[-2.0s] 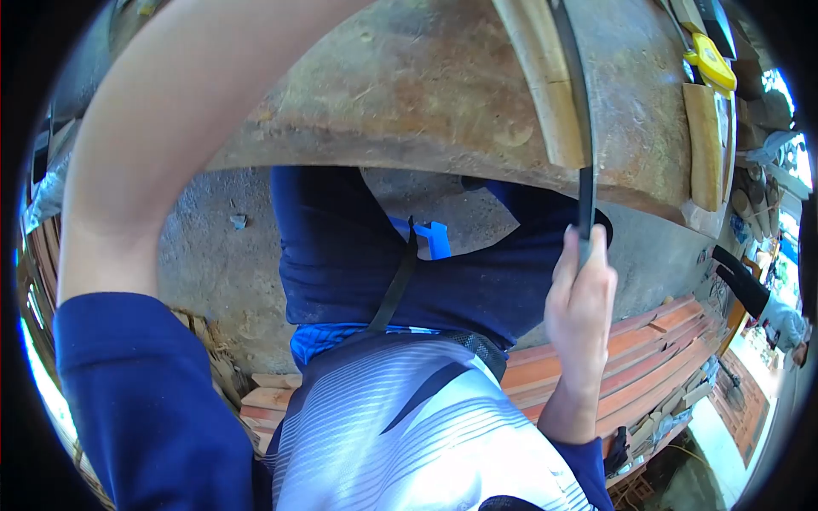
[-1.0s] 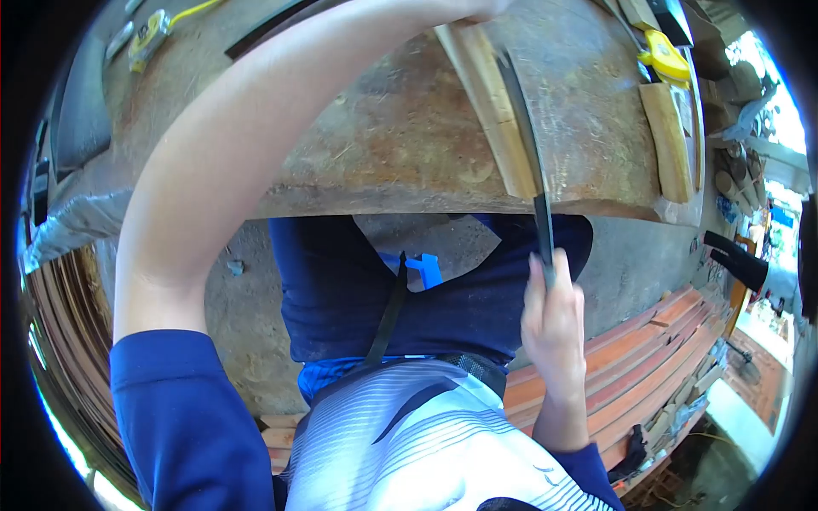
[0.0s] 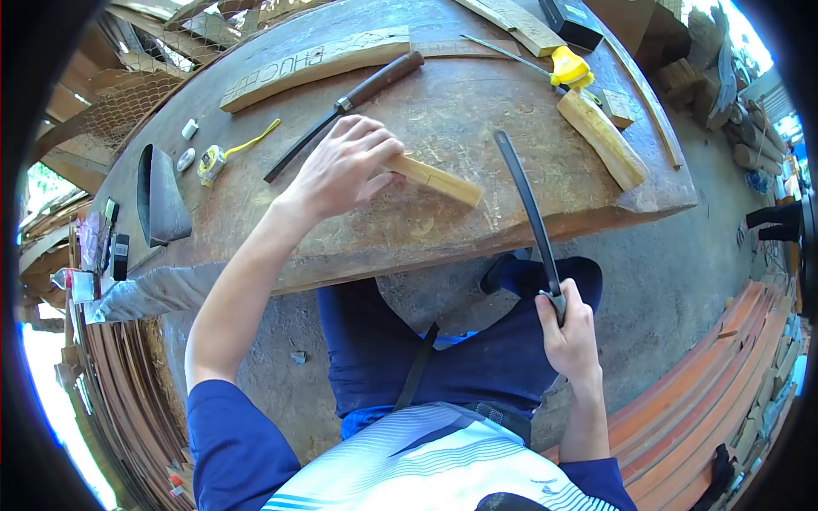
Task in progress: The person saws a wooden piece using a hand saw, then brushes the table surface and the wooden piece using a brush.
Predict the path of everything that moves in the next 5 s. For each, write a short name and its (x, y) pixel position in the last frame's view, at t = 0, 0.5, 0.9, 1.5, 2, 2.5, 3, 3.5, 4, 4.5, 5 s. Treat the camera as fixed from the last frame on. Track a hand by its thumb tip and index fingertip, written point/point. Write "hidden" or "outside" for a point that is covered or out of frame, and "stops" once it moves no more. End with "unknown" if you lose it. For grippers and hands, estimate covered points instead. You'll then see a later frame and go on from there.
short wooden piece: (412, 170) (400, 189) (359, 190) (346, 203) (347, 205) (388, 203) (399, 203) (379, 194) (387, 191) (396, 169) (279, 140)
narrow hand saw with dark wrapped handle: (546, 249) (542, 244) (516, 285) (494, 236) (504, 236) (493, 242) (460, 247) (543, 125) (518, 115) stops
yellow scrub brush: (571, 66) (571, 66) (571, 66) (571, 66) (571, 66) (571, 66) (571, 66) (571, 66) (571, 66) (571, 42) (542, 165)
left hand: (392, 173)/(396, 150) (379, 192)/(378, 211) (355, 211)/(332, 210) (339, 218)/(328, 227) (336, 224)/(315, 208) (362, 179)/(368, 157) (377, 118)/(373, 115) (381, 122)/(372, 126) (380, 118)/(365, 131) (365, 96)/(361, 121) (271, 174)/(260, 171)
right hand: (537, 296)/(551, 306) (521, 292)/(534, 300) (502, 287)/(508, 285) (497, 276)/(503, 279) (497, 278)/(510, 283) (494, 281)/(500, 281) (476, 278)/(482, 273) (536, 126)/(557, 122) (496, 45)/(504, 36) (575, 50)/(569, 27) (553, 180)/(550, 142)

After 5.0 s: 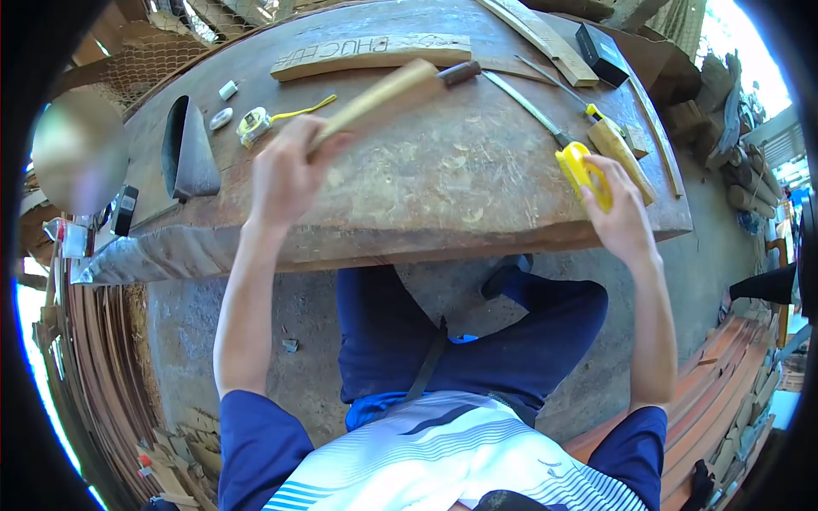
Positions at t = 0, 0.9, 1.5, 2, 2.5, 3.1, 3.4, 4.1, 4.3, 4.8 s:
short wooden piece: (362, 109) (206, 262) (129, 325) (190, 270) (123, 319) (235, 233) (221, 248) (149, 300) (161, 304) (215, 236)
yellow scrub brush: (585, 175) (457, 155) (223, 357) (415, 151) (226, 351) (428, 137) (363, 92) (207, 323) (216, 301) (438, 178)
long knife with brown wooden handle: (450, 77) (450, 77) (450, 77) (450, 77) (450, 77) (450, 77) (390, 83) (380, 84) stops
left hand: (351, 138)/(331, 134) (200, 285)/(214, 289) (134, 357)/(155, 339) (184, 296)/(205, 304) (129, 354)/(147, 339) (220, 264)/(229, 273) (210, 275)/(222, 283) (148, 331)/(168, 333) (158, 336)/(178, 340) (204, 266)/(218, 272)
right hand: (588, 190)/(589, 159) (462, 167)/(472, 144) (238, 367)/(226, 358) (424, 158)/(430, 138) (247, 361)/(242, 354) (435, 148)/(434, 124) (372, 101)/(372, 85) (230, 339)/(223, 331) (242, 315)/(235, 305) (436, 193)/(446, 176)

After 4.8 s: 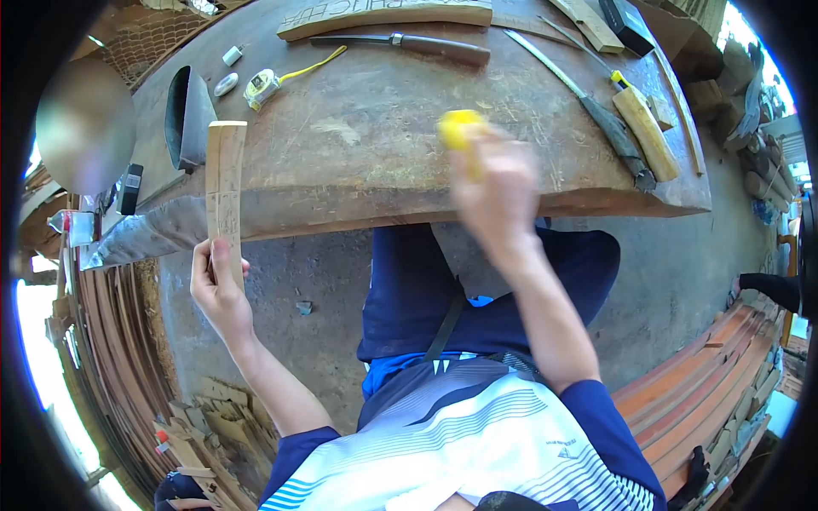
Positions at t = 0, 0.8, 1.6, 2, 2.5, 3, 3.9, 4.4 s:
short wooden piece: (224, 204) (221, 208) (437, 126) (458, 118) (473, 113) (435, 130) (471, 94) (467, 95)
yellow scrub brush: (464, 137) (504, 96) (568, 118) (490, 98) (458, 108) (454, 103) (400, 112) (402, 125)
left hand: (213, 237)/(229, 241) (208, 242)/(227, 251) (423, 136)/(394, 134) (454, 135)/(429, 125) (457, 135)/(431, 127) (415, 154)/(396, 134) (407, 150)/(389, 136) (410, 148)/(393, 133)
right hand: (459, 152)/(470, 135) (504, 108)/(511, 104) (570, 124)/(575, 98) (496, 114)/(492, 93) (465, 130)/(453, 106) (463, 118)/(452, 98) (376, 137)/(397, 120) (374, 154)/(370, 119)

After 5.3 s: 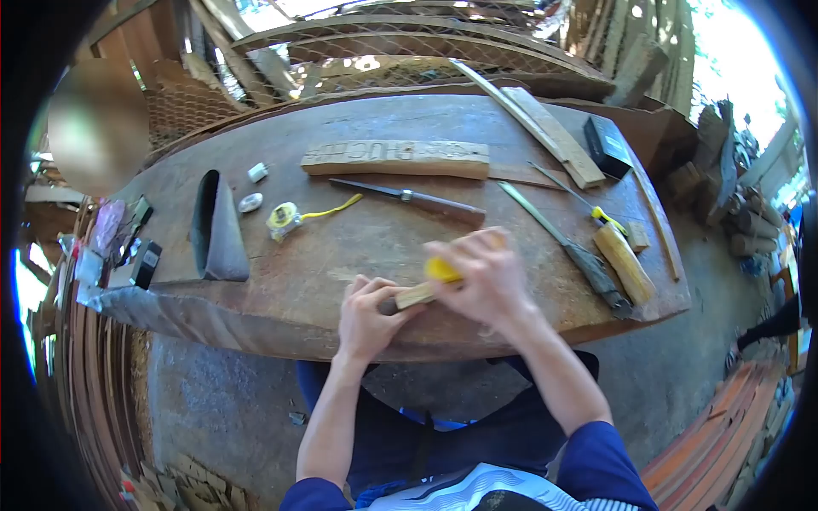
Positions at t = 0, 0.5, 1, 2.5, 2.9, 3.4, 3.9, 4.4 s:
short wooden piece: (428, 291) (452, 285) (451, 284) (484, 269) (472, 273) (430, 295) (451, 290) (436, 294)
yellow scrub brush: (451, 266) (496, 253) (486, 256) (417, 293) (410, 285) (450, 273) (502, 260) (457, 271)
right hand: (433, 275)/(433, 248) (477, 261)/(482, 233) (467, 257)/(472, 232) (397, 311)/(391, 278) (399, 296)/(399, 269) (434, 278)/(437, 253) (474, 267)/(477, 242) (443, 274)/(445, 245)

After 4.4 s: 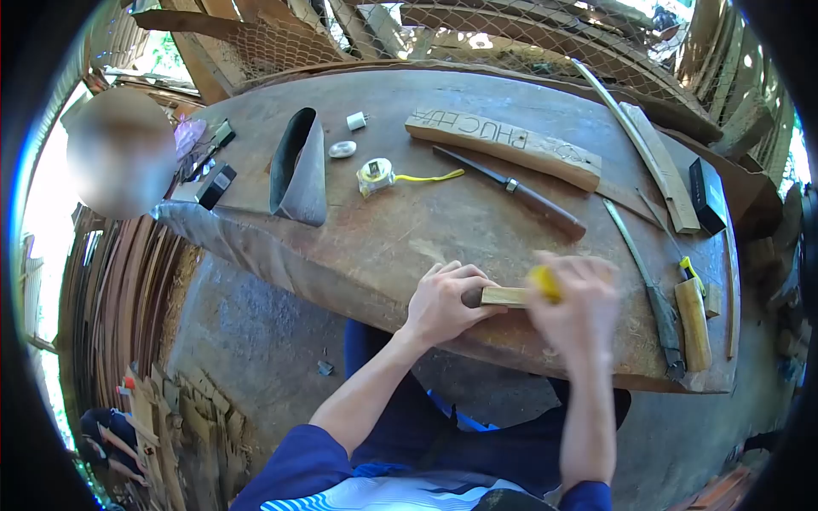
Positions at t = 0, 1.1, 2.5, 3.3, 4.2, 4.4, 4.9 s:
short wooden piece: (516, 298) (530, 292) (567, 283) (577, 287) (583, 281) (581, 280) (532, 289)
yellow scrub brush: (547, 282) (582, 275) (499, 279) (504, 284) (511, 279) (512, 285) (596, 261)
right hand: (533, 281)/(543, 251) (548, 276)/(562, 244) (476, 288)/(480, 259) (482, 290)/(489, 263) (492, 282)/(496, 256) (486, 295)/(489, 261) (577, 262)/(603, 231)

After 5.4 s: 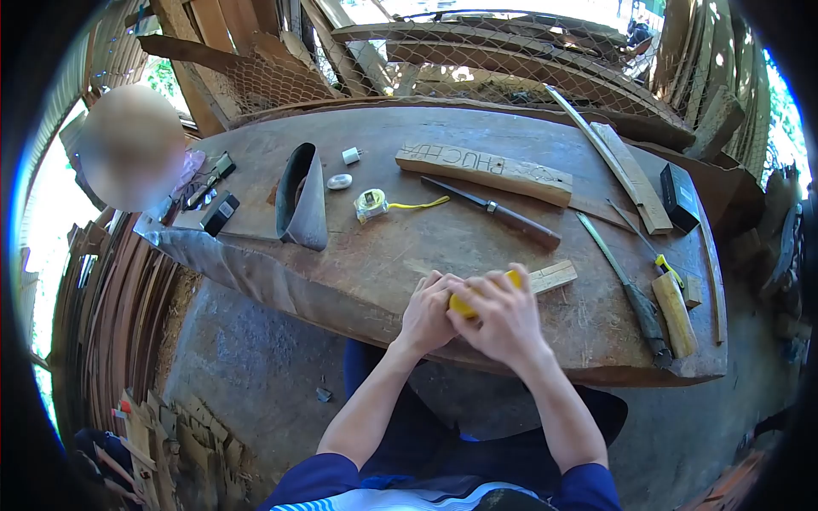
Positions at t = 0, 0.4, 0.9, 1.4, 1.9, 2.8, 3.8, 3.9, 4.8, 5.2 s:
short wooden piece: (539, 280) (549, 275) (553, 271) (502, 293) (544, 278) (555, 274) (512, 291) (522, 289) (501, 295) (513, 290)
yellow scrub brush: (479, 295) (497, 281) (498, 281) (528, 272) (479, 285) (496, 287) (534, 269) (551, 262) (522, 269) (542, 260)
right hand: (461, 306)/(463, 280) (469, 299)/(466, 271) (476, 292)/(474, 264) (499, 286)/(501, 255) (469, 301)/(458, 267) (482, 302)/(474, 271) (525, 274)/(524, 245) (529, 266)/(529, 238) (511, 270)/(515, 239) (527, 263)/(532, 237)

